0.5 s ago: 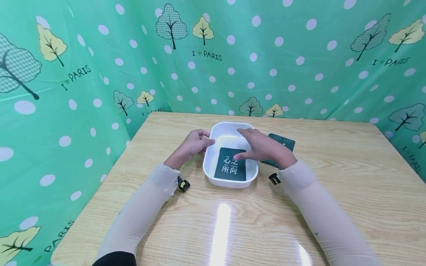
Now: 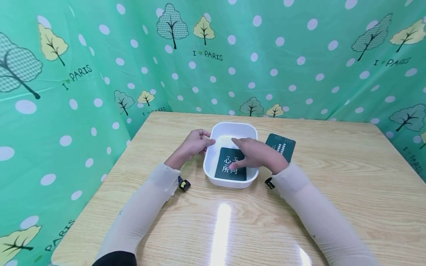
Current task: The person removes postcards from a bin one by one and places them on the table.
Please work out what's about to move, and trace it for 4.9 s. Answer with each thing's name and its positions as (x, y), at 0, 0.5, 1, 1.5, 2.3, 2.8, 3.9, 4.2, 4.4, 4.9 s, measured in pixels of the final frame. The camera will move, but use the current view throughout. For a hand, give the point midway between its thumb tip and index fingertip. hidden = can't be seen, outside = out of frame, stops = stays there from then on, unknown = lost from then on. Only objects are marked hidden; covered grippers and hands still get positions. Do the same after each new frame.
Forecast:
dark green postcard with four large white characters: (231, 163) (231, 163) (231, 163) (231, 163) (231, 162) (231, 161) (239, 144) (249, 134) (257, 130) (276, 124)
right hand: (228, 153) (228, 160) (229, 162) (228, 160) (227, 160) (227, 148) (243, 122) (256, 113) (266, 107) (289, 102)

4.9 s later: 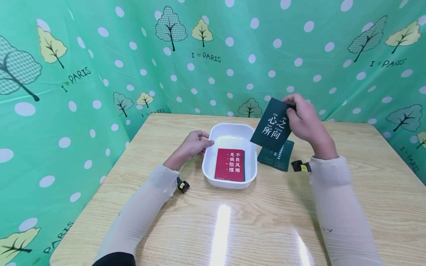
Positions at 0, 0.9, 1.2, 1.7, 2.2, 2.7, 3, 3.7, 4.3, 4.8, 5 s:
dark green postcard with four large white characters: (274, 125) (280, 137) (279, 143) (276, 146) (275, 149) stops
right hand: (286, 102) (290, 115) (287, 122) (280, 133) (279, 137) (277, 140) (277, 141) (269, 129) (244, 131) (233, 139) (231, 144)

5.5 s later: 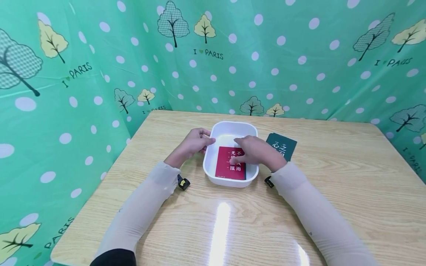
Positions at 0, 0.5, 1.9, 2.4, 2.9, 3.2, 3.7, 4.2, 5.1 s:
red postcard with two columns of large white characters: (230, 163) (231, 163) (233, 158) (233, 153) (246, 132) (260, 121) (282, 119) (286, 130) (279, 147)
right hand: (230, 153) (231, 159) (234, 143) (237, 134) (256, 110) (278, 99) (303, 99) (303, 111) (285, 138)

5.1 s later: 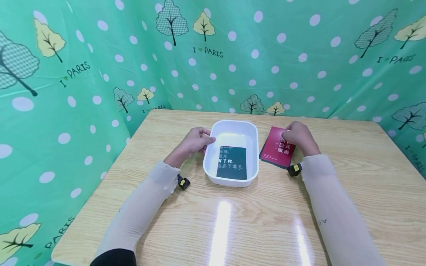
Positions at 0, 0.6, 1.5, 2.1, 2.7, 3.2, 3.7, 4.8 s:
right hand: (286, 136) (286, 140) (285, 133) (266, 122) (238, 132) (228, 147) (227, 155) (227, 156)

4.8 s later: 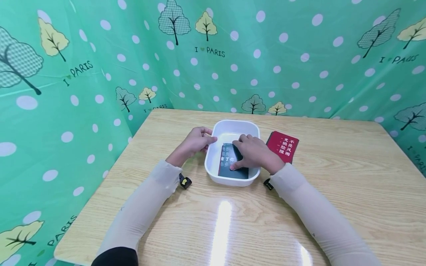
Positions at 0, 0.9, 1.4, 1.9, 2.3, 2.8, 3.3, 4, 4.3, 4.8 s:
dark green postcard with gray and white text: (234, 161) (234, 158) (235, 155) (241, 140) (254, 130) (279, 125) (285, 136) (281, 145) (280, 147) (280, 149)
right hand: (229, 156) (234, 141) (236, 134) (247, 118) (266, 106) (294, 102) (298, 113) (286, 131) (284, 134) (283, 137)

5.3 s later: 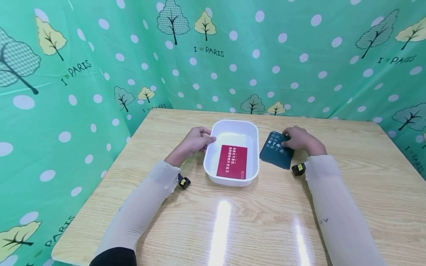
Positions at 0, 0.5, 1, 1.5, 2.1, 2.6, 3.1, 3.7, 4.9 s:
red postcard with two lines of small white text: (232, 162) (232, 162) (232, 162) (232, 162) (232, 162) (232, 162) (233, 161) (231, 158) (247, 129)
right hand: (281, 139) (276, 129) (258, 124) (240, 132) (231, 145) (230, 154) (231, 156) (230, 151) (254, 110)

